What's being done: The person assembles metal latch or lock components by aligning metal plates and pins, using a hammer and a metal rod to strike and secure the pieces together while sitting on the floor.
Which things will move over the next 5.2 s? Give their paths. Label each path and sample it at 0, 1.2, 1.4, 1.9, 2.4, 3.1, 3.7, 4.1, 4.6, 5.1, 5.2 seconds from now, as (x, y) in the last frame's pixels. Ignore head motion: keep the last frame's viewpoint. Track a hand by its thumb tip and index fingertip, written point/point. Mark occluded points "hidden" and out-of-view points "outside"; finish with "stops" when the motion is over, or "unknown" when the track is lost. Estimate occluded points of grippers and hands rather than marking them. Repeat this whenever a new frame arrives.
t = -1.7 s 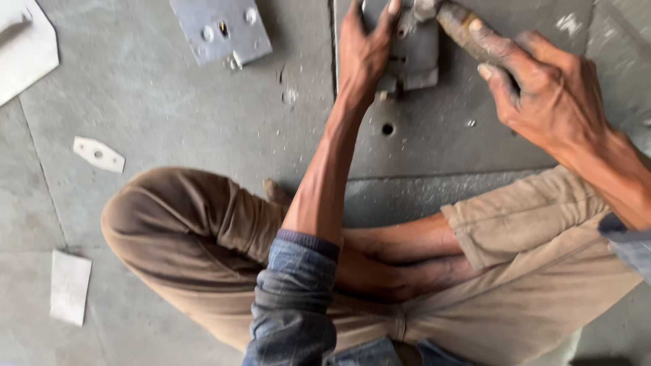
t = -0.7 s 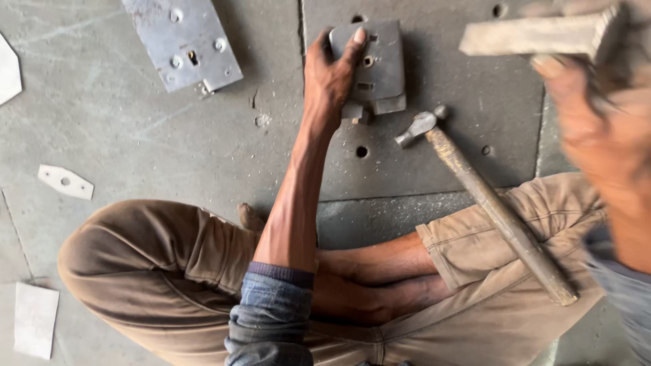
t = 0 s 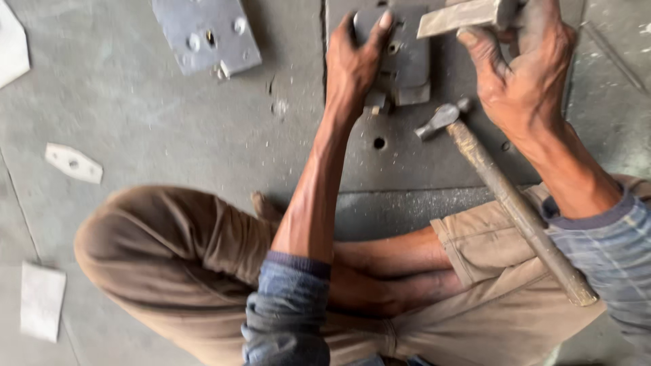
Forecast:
ball-peen hammer with wooden handle: (506, 193) (506, 193) (510, 181) (527, 138) (557, 115) (468, 116) (478, 105) (486, 71) (521, 66) (485, 98) (489, 90)
slotted metal lock plate: (397, 49) (389, 68) (389, 68) (389, 68) (389, 68) (389, 68) (378, 61) (384, 65) (386, 55) (394, 65) (399, 60)
flat steel punch bar: (463, 17) (408, 77) (382, 69) (387, 56) (414, 57) (322, 13) (289, 58) stops
left hand: (391, 23)/(364, 17) (383, 68)/(405, 36) (376, 64)/(395, 33) (384, 64)/(377, 43) (398, 56)/(387, 37) (345, 30)/(327, 28) (372, 36)/(340, 30) (382, 31)/(353, 21) (384, 31)/(360, 19) (392, 27)/(371, 18) (385, 29)/(369, 19)
right hand: (453, 41)/(465, 22) (459, 146)/(490, 97) (479, 192)/(500, 139) (503, 161)/(527, 101) (534, 137)/(571, 65) (462, 142)/(457, 96) (478, 128)/(473, 80) (486, 94)/(478, 48) (503, 100)/(504, 55) (489, 115)/(477, 73) (488, 119)/(476, 78)

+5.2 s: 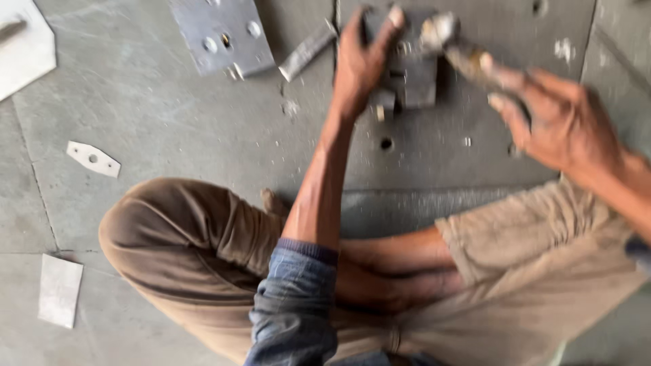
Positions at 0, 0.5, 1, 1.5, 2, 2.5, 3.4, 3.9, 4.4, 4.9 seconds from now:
ball-peen hammer with wooden handle: (495, 79) (509, 72) (505, 75) (539, 63) (499, 80) (502, 59) (494, 73) (522, 72) (517, 45) (507, 66)
left hand: (391, 20)/(374, 12) (400, 44)/(361, 29) (404, 40)/(359, 26) (399, 45)/(367, 31) (408, 31)/(364, 13) (408, 41)/(365, 20) (407, 34)/(368, 14) (407, 41)/(372, 22) (406, 37)/(371, 17) (409, 30)/(368, 9)
right hand: (494, 108)/(482, 68) (500, 100)/(500, 55) (514, 99)/(501, 56) (513, 97)/(507, 56) (514, 103)/(501, 62) (513, 91)/(511, 42) (506, 104)/(486, 64) (510, 103)/(494, 69) (517, 88)/(505, 39) (531, 84)/(532, 43)

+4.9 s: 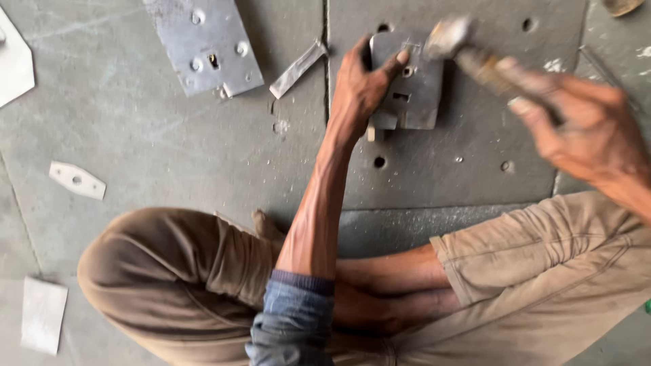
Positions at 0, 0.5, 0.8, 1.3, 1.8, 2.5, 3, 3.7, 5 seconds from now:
ball-peen hammer with wooden handle: (509, 81) (501, 88) (502, 89) (497, 99) (491, 91) (534, 59) (516, 80) (513, 91) (477, 143)
slotted metal lock plate: (408, 73) (410, 70) (405, 74) (413, 70) (413, 61) (411, 61) (413, 74) (415, 67) (396, 98)
left hand: (412, 42)/(369, 19) (411, 46)/(371, 26) (408, 45)/(368, 24) (412, 45)/(370, 25) (411, 43)/(375, 26) (416, 45)/(377, 22) (415, 46)/(381, 24) (418, 51)/(382, 29) (370, 76)/(360, 62)
right hand: (533, 101)/(535, 60) (514, 111)/(505, 81) (511, 111)/(508, 89) (516, 123)/(506, 91) (515, 116)/(510, 81) (527, 92)/(514, 49) (531, 96)/(510, 53) (523, 111)/(511, 71) (480, 164)/(480, 119)

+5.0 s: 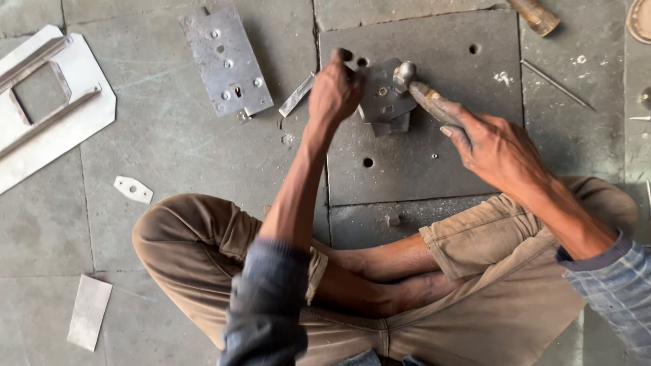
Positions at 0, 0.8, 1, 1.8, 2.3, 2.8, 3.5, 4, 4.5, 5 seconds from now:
ball-peen hammer with wooden handle: (448, 117) (478, 175) (480, 172) (441, 128) (451, 124) (452, 168) (456, 149) (450, 147) (459, 135) (455, 152)
slotted metal lock plate: (384, 91) (381, 95) (387, 96) (404, 83) (402, 82) (399, 101) (400, 72) (401, 88) (407, 87) (399, 88)
left hand: (360, 74)/(352, 65) (361, 111)/(345, 82) (377, 92)/(369, 92) (397, 77)/(382, 70) (390, 74)/(376, 75) (388, 86)/(383, 50) (382, 81)/(385, 80) (392, 80)/(380, 79) (395, 72)/(374, 73) (395, 64)/(379, 66)
right hand: (452, 135)/(447, 96) (470, 157)/(471, 134) (470, 158)/(475, 132) (441, 149)/(443, 108) (441, 147)/(444, 108) (450, 171)/(458, 131) (450, 160)/(460, 120) (447, 165)/(456, 126) (449, 149)/(460, 104) (456, 150)/(461, 117)

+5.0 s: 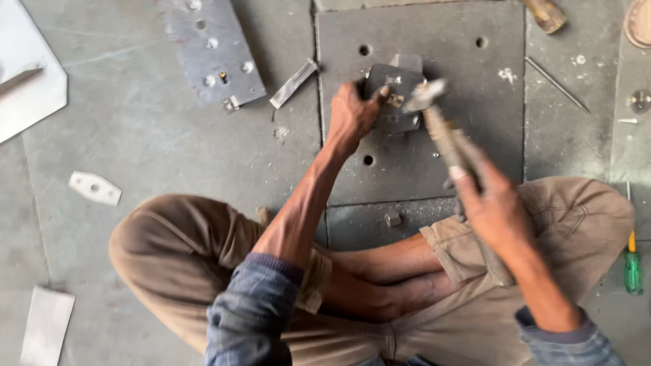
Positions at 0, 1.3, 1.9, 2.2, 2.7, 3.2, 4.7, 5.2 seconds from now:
ball-peen hammer with wooden handle: (456, 165) (488, 168) (495, 85) (464, 83) (445, 84) (464, 74) (456, 80) (450, 98)
slotted metal lock plate: (394, 98) (383, 100) (364, 72) (368, 70) (371, 61) (369, 64) (374, 58) (379, 66)
left hand: (391, 74)/(373, 75) (374, 70)/(376, 85) (355, 51)/(327, 61) (353, 46)/(337, 51) (361, 41)/(346, 44) (361, 39)/(348, 40) (364, 37)/(353, 36) (363, 35)/(351, 31)
right hand: (457, 162)/(462, 130) (470, 176)/(491, 138) (480, 119)/(494, 88) (476, 125)/(477, 74) (471, 116)/(461, 75) (474, 113)/(464, 72) (459, 120)/(452, 87) (464, 125)/(453, 90)

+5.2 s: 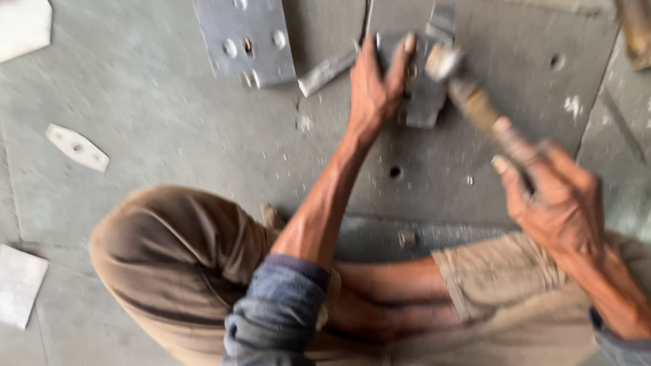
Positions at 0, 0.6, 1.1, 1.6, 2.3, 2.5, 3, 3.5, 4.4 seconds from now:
ball-peen hammer with wooden handle: (493, 127) (505, 113) (495, 123) (529, 161) (512, 178) (509, 181) (510, 184) (511, 181) (503, 132)
slotted metal lock plate: (415, 71) (414, 74) (410, 72) (401, 72) (379, 76) (381, 70) (402, 78) (395, 75) (408, 75)
left hand: (406, 31)/(389, 22) (409, 32)/(392, 22) (408, 36)/(381, 18) (401, 65)/(393, 36) (375, 92)/(326, 85) (391, 96)/(344, 72) (387, 78)/(359, 51) (388, 71)/(371, 50) (405, 53)/(385, 36)
right hand: (500, 159)/(501, 121) (506, 149)/(509, 102) (502, 146)/(503, 99) (525, 175)/(534, 133) (516, 177)/(521, 140) (512, 178)/(516, 142) (511, 179)/(516, 143) (508, 180)/(515, 144) (509, 158)/(512, 109)

